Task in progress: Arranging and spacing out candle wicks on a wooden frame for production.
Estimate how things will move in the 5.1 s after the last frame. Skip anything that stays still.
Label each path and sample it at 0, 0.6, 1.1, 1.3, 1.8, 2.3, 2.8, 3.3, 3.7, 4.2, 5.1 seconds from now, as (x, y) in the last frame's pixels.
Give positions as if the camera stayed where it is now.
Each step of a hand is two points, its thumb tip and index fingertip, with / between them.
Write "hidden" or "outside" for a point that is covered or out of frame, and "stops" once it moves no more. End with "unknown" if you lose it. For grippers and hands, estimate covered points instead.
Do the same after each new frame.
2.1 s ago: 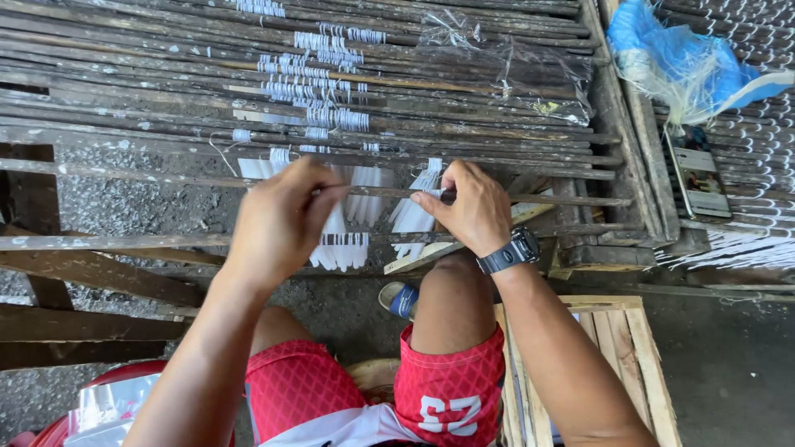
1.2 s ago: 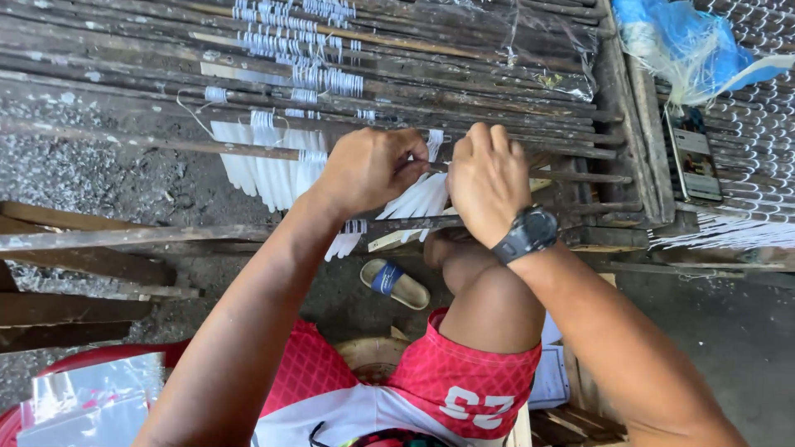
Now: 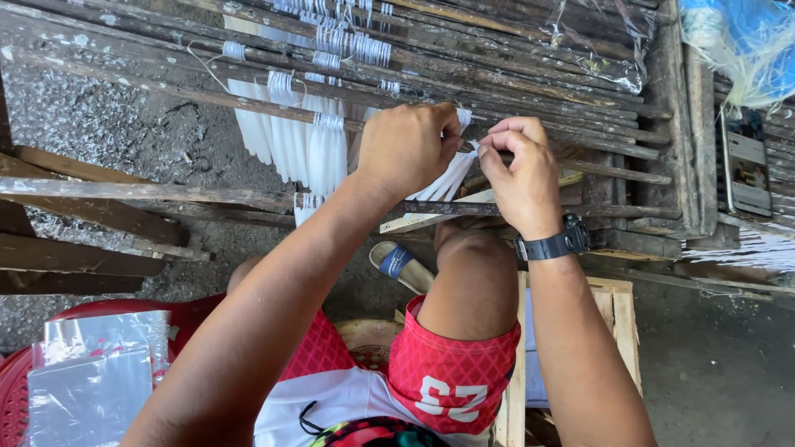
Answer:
small bundle of white candles: (450, 178) (454, 181) (455, 180) (453, 177) (445, 173) (464, 186) (463, 185) (468, 185) (487, 179) (489, 187) (488, 188)
small black-handled knife: (502, 156) (487, 150) (479, 149) hidden hidden hidden hidden hidden hidden hidden hidden
left hand: (451, 140)/(445, 142) (465, 146)/(455, 141) (462, 145)/(453, 142) (460, 144)/(453, 140) (422, 134)/(421, 132) (482, 148)/(474, 140) (492, 134)/(489, 129) (511, 128)/(517, 123) (500, 138)/(506, 115) (507, 148)/(509, 134) (521, 134)/(524, 132)
right hand: (484, 148)/(484, 147) (495, 154)/(479, 145) (484, 159)/(488, 145) (496, 145)/(495, 150) (494, 156)/(497, 152) (519, 134)/(513, 144) (492, 142)/(492, 124) (491, 145)/(491, 134) (525, 123)/(517, 120) (541, 122)/(531, 122) (549, 120)/(539, 115)

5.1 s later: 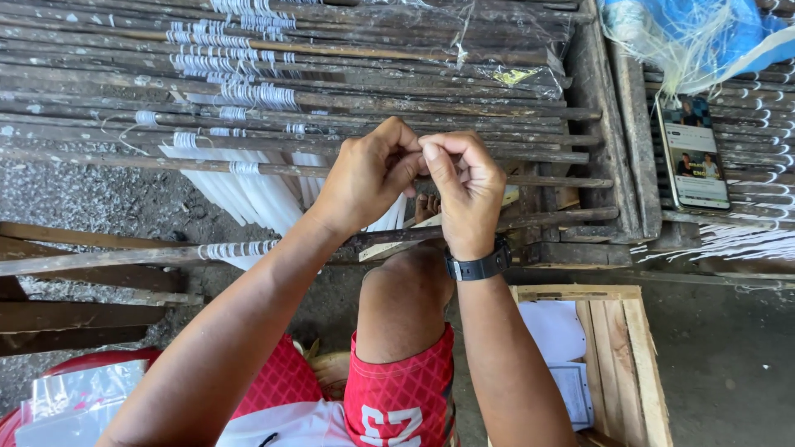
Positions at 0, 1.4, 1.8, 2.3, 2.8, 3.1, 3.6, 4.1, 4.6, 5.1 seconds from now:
small bundle of white candles: (391, 216) (382, 245) (383, 243) (379, 236) (383, 220) (390, 219) (394, 217) (391, 220) (392, 222) (390, 228)
left hand: (416, 159)/(418, 156) (419, 155)/(415, 156) (417, 161)/(412, 165) (399, 165)/(401, 165) (405, 158)/(404, 165) (415, 162)/(414, 164) (415, 162)/(414, 164) (411, 160)/(416, 164) (408, 159)/(412, 164) (407, 161)/(415, 171)
right hand: (432, 142)/(426, 139) (446, 137)/(451, 144) (424, 158)/(411, 172) (415, 161)/(416, 161) (427, 166)/(425, 174) (436, 171)/(432, 174) (434, 170)/(432, 174) (432, 168)/(427, 175) (430, 177)/(427, 180) (430, 171)/(427, 178)

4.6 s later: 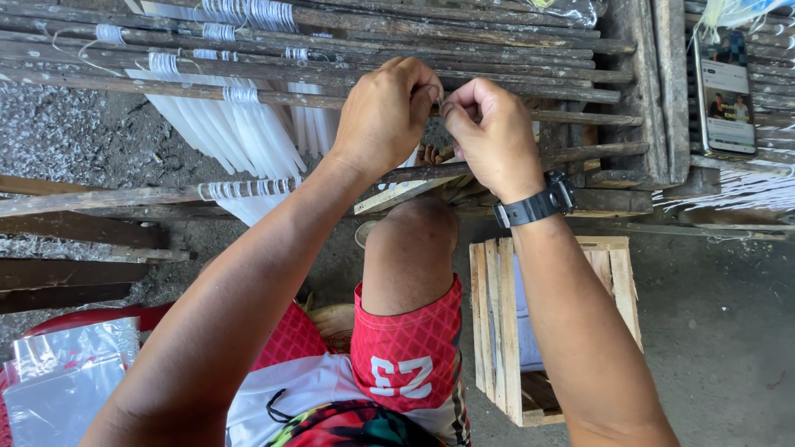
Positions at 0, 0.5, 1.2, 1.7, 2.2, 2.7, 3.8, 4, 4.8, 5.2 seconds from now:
small bundle of white candles: (407, 161) (404, 169) (409, 163) (413, 159) (413, 155) (413, 156) (416, 154) (416, 154) (423, 152) (431, 169)
left hand: (428, 89)/(432, 96) (425, 92)/(433, 105) (425, 90)/(436, 102) (434, 85)/(431, 98) (432, 79)/(428, 92) (436, 81)/(429, 96) (423, 98)/(442, 78) (429, 87)/(439, 80) (442, 64)/(449, 69) (466, 112)/(463, 113)
right hand: (451, 111)/(448, 114) (451, 103)/(447, 112) (441, 103)/(442, 122) (437, 100)/(437, 117) (439, 93)/(433, 111) (439, 96)/(431, 114) (458, 94)/(448, 101) (461, 90)/(448, 94) (449, 129)/(428, 133) (453, 97)/(448, 109)

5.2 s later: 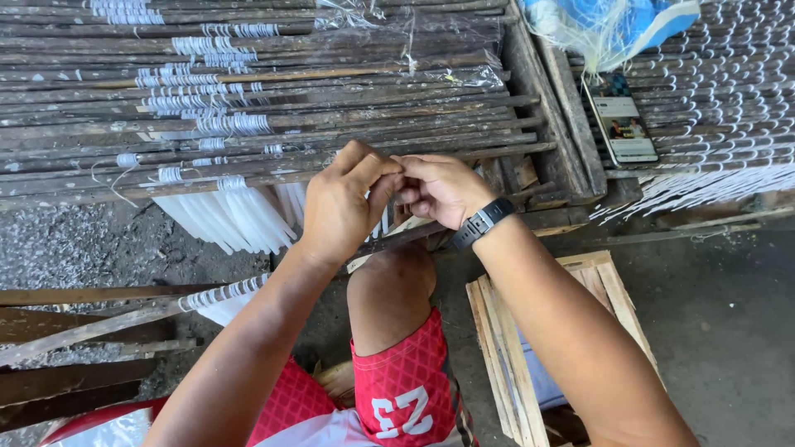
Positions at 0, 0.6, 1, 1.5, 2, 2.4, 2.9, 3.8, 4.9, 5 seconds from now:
small bundle of white candles: (385, 219) (372, 203) (370, 197) (387, 212) (391, 212) (389, 214) (373, 209) (363, 218) stops
wooden rod with hanging candles: (230, 292) (231, 282) (234, 261) stops
left hand: (398, 171)/(396, 173) (360, 249)/(340, 251) (363, 200)/(358, 185) (398, 183)/(395, 179) (399, 184)/(393, 189) (401, 183)/(397, 187) (381, 175)/(381, 175) (368, 170)/(375, 168) (374, 166)/(380, 164) (373, 165)/(377, 164)
right hand: (396, 161)/(393, 171) (389, 159)/(388, 169) (390, 163)/(389, 174) (388, 164)/(387, 176) (388, 172)/(387, 183) (390, 169)/(389, 181) (387, 177)/(384, 178) (389, 170)/(386, 172) stops

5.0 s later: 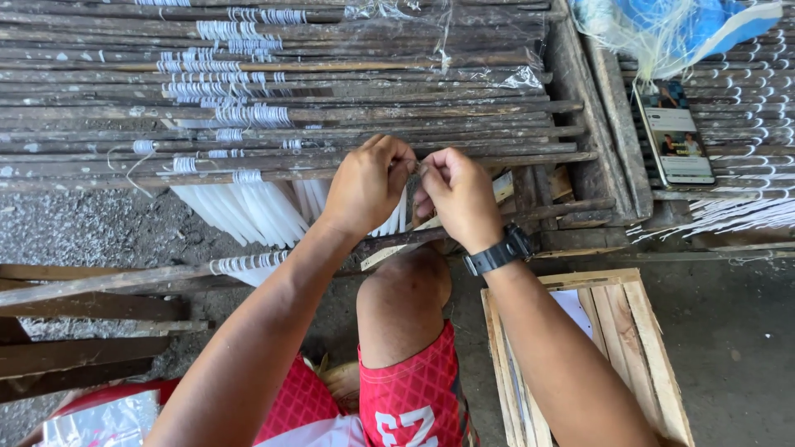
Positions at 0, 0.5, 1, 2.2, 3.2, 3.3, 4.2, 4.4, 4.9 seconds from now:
small bundle of white candles: (394, 217) (383, 214) (387, 209) (380, 209) (377, 203) (377, 204) (383, 206) (377, 219) (382, 215)
left hand: (404, 163)/(408, 163) (398, 163)/(410, 166) (405, 157)/(413, 166) (398, 157)/(407, 162) (395, 162)/(406, 149) (397, 161)/(409, 145) (389, 167)/(396, 144) (404, 165)/(396, 159) (406, 183)/(398, 183)
right hand: (423, 170)/(417, 174) (419, 168)/(413, 173) (417, 168)/(412, 172) (413, 174)/(417, 162) (418, 162)/(418, 164) (417, 163)/(417, 163) (437, 165)/(436, 167) (431, 171)/(431, 171) (411, 183)/(411, 177)

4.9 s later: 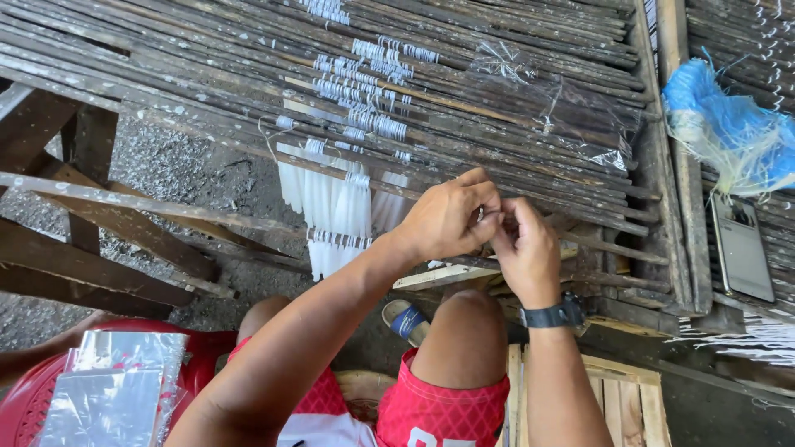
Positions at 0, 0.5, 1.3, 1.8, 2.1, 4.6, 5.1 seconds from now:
small bundle of white candles: (458, 240) (461, 237) (456, 228) (468, 231) (470, 232) (467, 222) (467, 222)
left hand: (498, 218)/(489, 216) (398, 177)/(404, 165) (297, 169)/(274, 125) (304, 169)/(282, 131) (307, 162)/(286, 131) unknown
right hand: (495, 220)/(497, 215) (504, 213)/(505, 209) (512, 194)/(500, 201) (522, 201)/(512, 205) (523, 202)/(516, 208) outside (683, 181)/(657, 202)

